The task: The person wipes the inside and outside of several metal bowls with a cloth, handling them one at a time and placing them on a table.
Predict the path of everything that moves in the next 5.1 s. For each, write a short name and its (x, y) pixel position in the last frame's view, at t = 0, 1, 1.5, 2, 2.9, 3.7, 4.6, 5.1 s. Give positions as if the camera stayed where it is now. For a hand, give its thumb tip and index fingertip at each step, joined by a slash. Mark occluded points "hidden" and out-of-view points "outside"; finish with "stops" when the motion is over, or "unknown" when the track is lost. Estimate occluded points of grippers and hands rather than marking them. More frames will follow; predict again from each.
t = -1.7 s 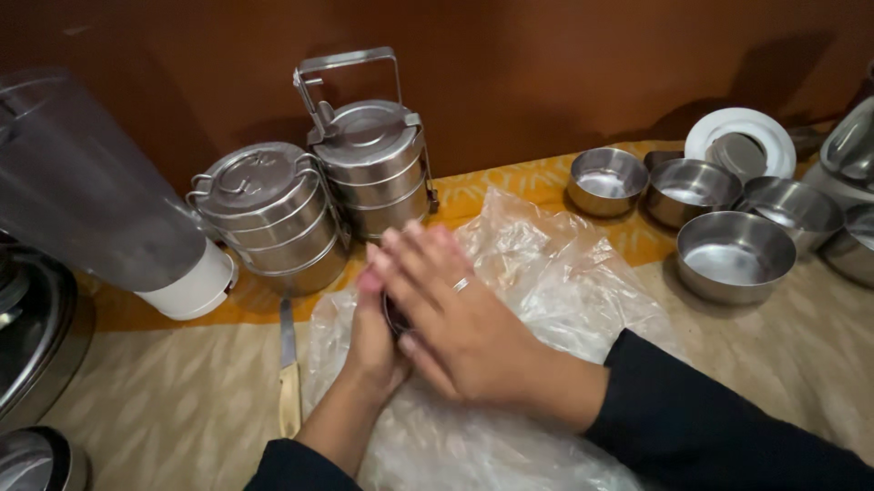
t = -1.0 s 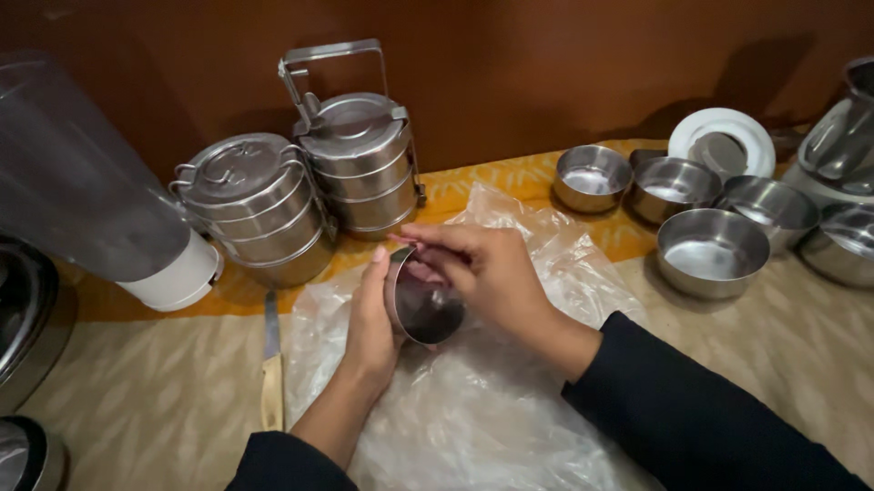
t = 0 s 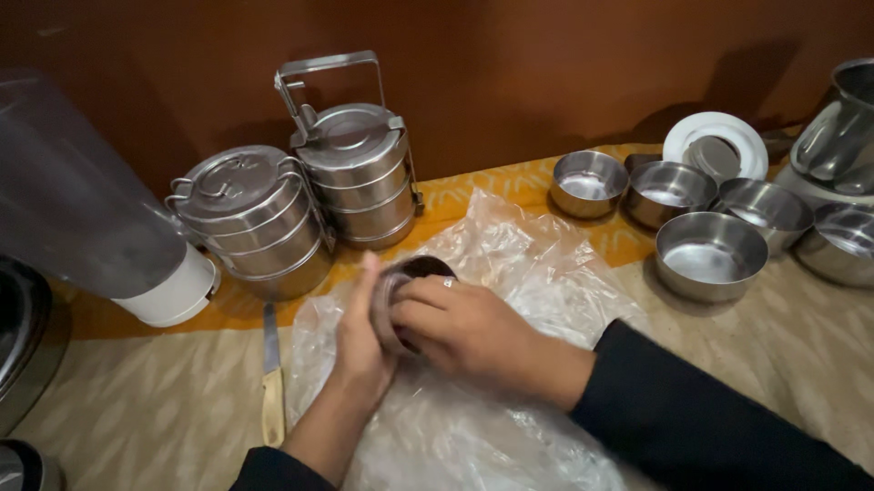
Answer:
small steel bowl: (410, 300) (405, 299) (393, 292) (407, 292) (417, 299) (392, 270) (391, 277) (407, 275)
pink cloth: (436, 273) (422, 323) (393, 278) (412, 287) hidden (436, 268) (414, 312) (469, 209)
left hand: (368, 256)/(413, 273) (360, 255)/(396, 268) (339, 256)/(397, 249) (344, 254)/(407, 257) (382, 266)/(403, 279) (332, 268)/(389, 234) (377, 299)/(397, 247) (343, 261)/(397, 243)
right hand: (412, 343)/(402, 317) (406, 370)/(396, 324) (414, 316)/(386, 276) (433, 277)/(434, 257) (426, 362)/(412, 314) (424, 336)/(394, 301) (409, 361)/(373, 279) (474, 222)/(472, 212)

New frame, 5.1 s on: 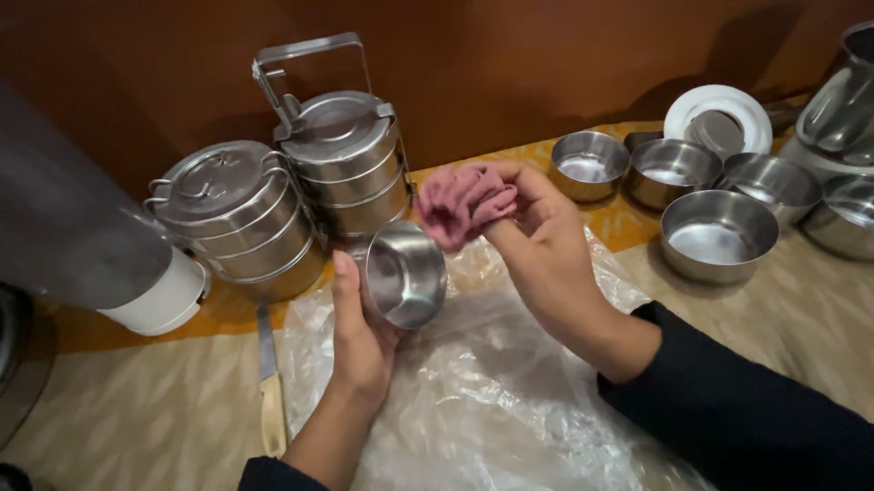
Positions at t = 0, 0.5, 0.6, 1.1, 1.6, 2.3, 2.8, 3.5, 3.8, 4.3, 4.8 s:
small steel bowl: (402, 276) (420, 289) (411, 279) (434, 289) (431, 284) (429, 309) (414, 294) (420, 303) (407, 295) (402, 284) (403, 270)
pink cloth: (463, 205) (415, 245) (435, 224) (435, 227) (434, 229) (449, 252) (406, 325) (414, 305) (434, 294) (383, 287) (437, 239)
left hand: (333, 263)/(390, 241) (388, 268)/(429, 265) (405, 285)/(417, 245) (471, 334)/(406, 220) (397, 310)/(389, 218) (393, 264)/(441, 272) (368, 253)/(423, 274) (380, 261)/(423, 294) (363, 255)/(438, 275) (347, 253)/(400, 266) (391, 278)/(397, 234)
right hand: (468, 218)/(466, 207) (447, 262)/(425, 233) (455, 248)/(438, 231) (434, 272)/(411, 245) (464, 233)/(453, 205) (467, 270)/(475, 252) (428, 360)/(385, 303) (406, 344)/(401, 305) (452, 266)/(430, 245) (421, 348)/(368, 300) (457, 346)/(427, 282)

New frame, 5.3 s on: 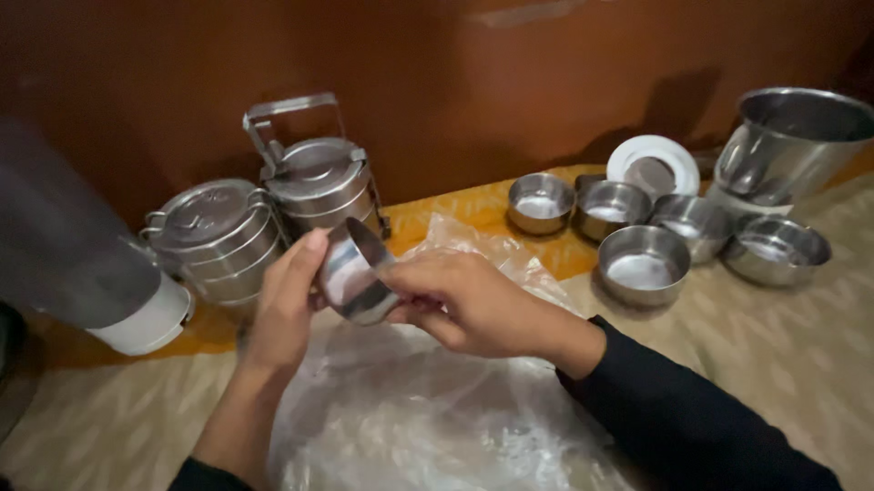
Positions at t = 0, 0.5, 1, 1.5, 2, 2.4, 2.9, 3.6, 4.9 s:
small steel bowl: (356, 271) (434, 205) (418, 225) (460, 235) (454, 241) (452, 238) (445, 251) (466, 242) (474, 234)
pink cloth: (432, 219) (489, 164) (442, 187) (466, 225) (494, 218) (504, 215) (512, 219) (527, 226) (535, 220)
left hand: (309, 235)/(353, 232) (381, 148)/(402, 159) (367, 163)/(378, 215) (434, 170)/(452, 209) (382, 183)/(412, 241) (353, 214)/(407, 227) (414, 192)/(446, 246) (329, 193)/(397, 243) (300, 209)/(393, 215)
right hand: (404, 316)/(374, 279) (484, 192)/(452, 172) (470, 198)/(474, 166) (480, 206)/(451, 189) (515, 190)/(480, 191) (525, 201)/(490, 194) (443, 216)/(466, 241) (538, 173)/(512, 225) (544, 178)/(517, 212)

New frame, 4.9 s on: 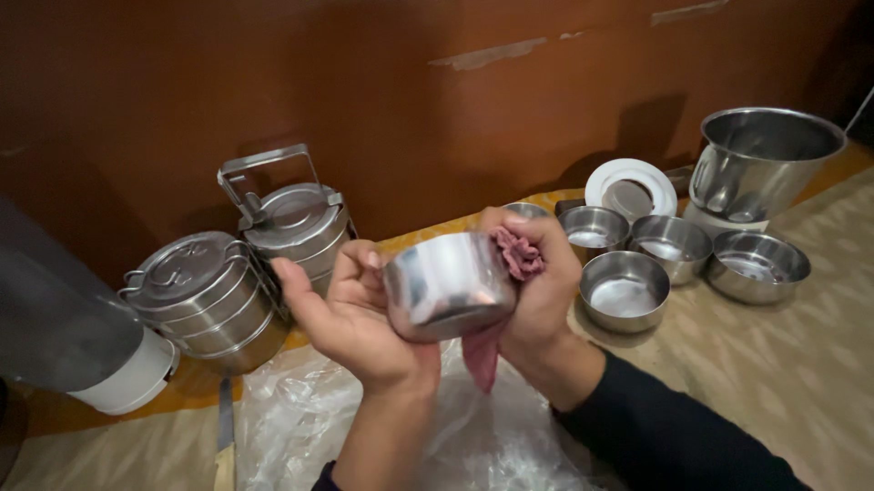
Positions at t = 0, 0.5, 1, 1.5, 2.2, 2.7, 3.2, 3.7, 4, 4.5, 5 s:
small steel bowl: (449, 285) (480, 262) (379, 232) (438, 261) (456, 272) (444, 285) (437, 257) (477, 220) (453, 264) (436, 273) (421, 233)
pink cloth: (511, 266) (507, 217) (435, 271) (468, 212) (470, 211) (477, 265) (432, 281) (473, 225) (463, 263) (455, 299) (387, 264)
left hand: (270, 272)/(367, 270) (408, 244)/(445, 201) (395, 235)/(343, 177) (455, 258)/(414, 204) (488, 279)/(434, 206) (483, 319)/(401, 191) (503, 289)/(407, 198) (513, 290)/(471, 241) (538, 308)/(469, 244) (485, 305)/(469, 303) (442, 272)/(422, 258)
right hand: (516, 224)/(492, 259) (512, 199)/(504, 153) (511, 241)/(421, 215) (519, 179)/(446, 197) (519, 171)/(451, 169) (508, 175)/(468, 194) (453, 199)/(440, 217) (519, 157)/(458, 182) (478, 193)/(450, 228) (440, 250)/(421, 240) (436, 228)/(438, 186)

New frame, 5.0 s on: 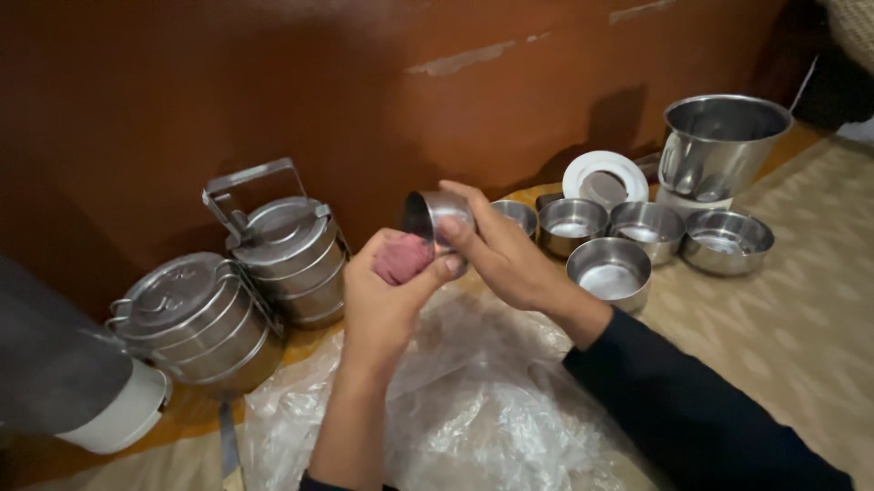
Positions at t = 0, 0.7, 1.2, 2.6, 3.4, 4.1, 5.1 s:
small steel bowl: (437, 222) (718, 227) (701, 255) hidden (669, 278) stops
pink cloth: (402, 258) (501, 272) (496, 280) (267, 365) (192, 462) (216, 456) (352, 317)
small rounded steel bowl: hidden hidden hidden outside outside (424, 348) (429, 348)
left hand: (457, 261)/(434, 249) (536, 270)/(517, 263) (524, 278)/(512, 275) (286, 357)/(283, 357) (153, 440)/(124, 429) (252, 436)/(234, 428) (350, 317)/(325, 281)
right hand: (446, 218)/(440, 179) (727, 259)/(760, 223) (713, 287)/(757, 265) outside outside (455, 305)/(439, 321) (444, 401)/(439, 374)

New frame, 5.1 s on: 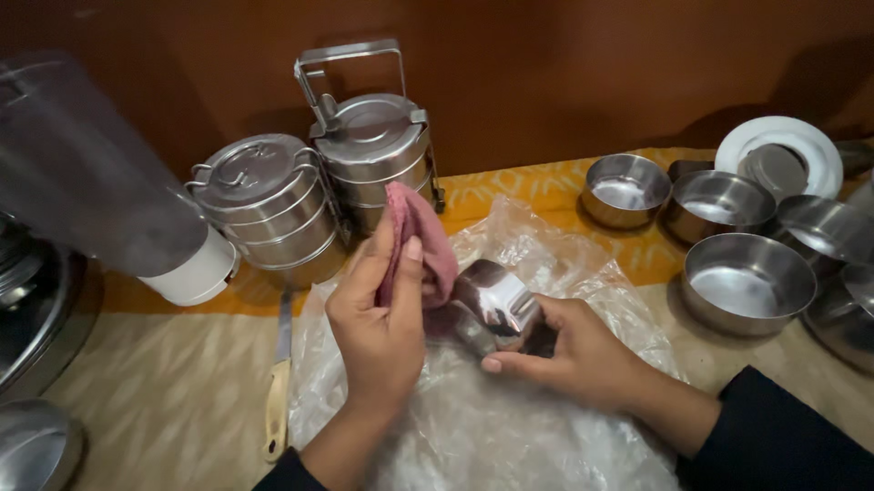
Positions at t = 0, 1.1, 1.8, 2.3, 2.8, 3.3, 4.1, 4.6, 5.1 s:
pink cloth: (417, 248) (482, 269) (493, 278) (528, 310) (507, 306) (553, 317) (531, 253) (536, 292) (511, 266)
small rounded steel bowl: (492, 308) (503, 310) (507, 315) (530, 335) (527, 312) (549, 326) (553, 284) (537, 273) (542, 285)
left hand: (415, 247)/(397, 196) (478, 288)/(482, 276) (497, 297)/(502, 269) (546, 364)/(532, 285) (465, 274)/(466, 263) (552, 348)/(534, 277) (558, 270)/(547, 257) (601, 355)/(577, 297) (514, 287)/(522, 259)
right hand: (492, 371)/(493, 339) (500, 353)/(497, 328) (507, 333)/(490, 324) (544, 307)/(508, 331) (554, 283)/(523, 296) (583, 255)/(529, 288) (584, 242)/(555, 243) (585, 249)/(559, 249) (586, 248)/(559, 253)

